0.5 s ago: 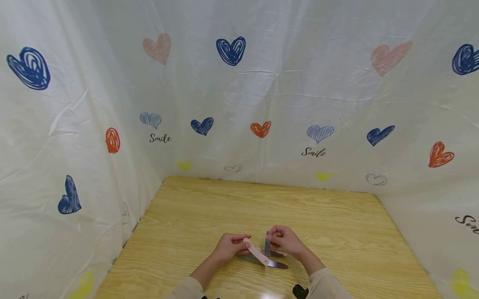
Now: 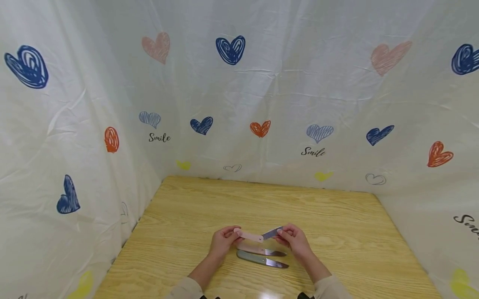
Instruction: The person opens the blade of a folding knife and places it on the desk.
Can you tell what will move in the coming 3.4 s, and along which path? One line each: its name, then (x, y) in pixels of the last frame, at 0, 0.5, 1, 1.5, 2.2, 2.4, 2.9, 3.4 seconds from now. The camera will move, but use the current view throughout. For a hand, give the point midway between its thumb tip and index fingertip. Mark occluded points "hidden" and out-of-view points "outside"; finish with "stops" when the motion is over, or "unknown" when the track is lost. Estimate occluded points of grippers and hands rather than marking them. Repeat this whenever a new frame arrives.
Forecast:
right hand: (277, 235) (279, 236) (279, 238) (281, 242) (283, 249) stops

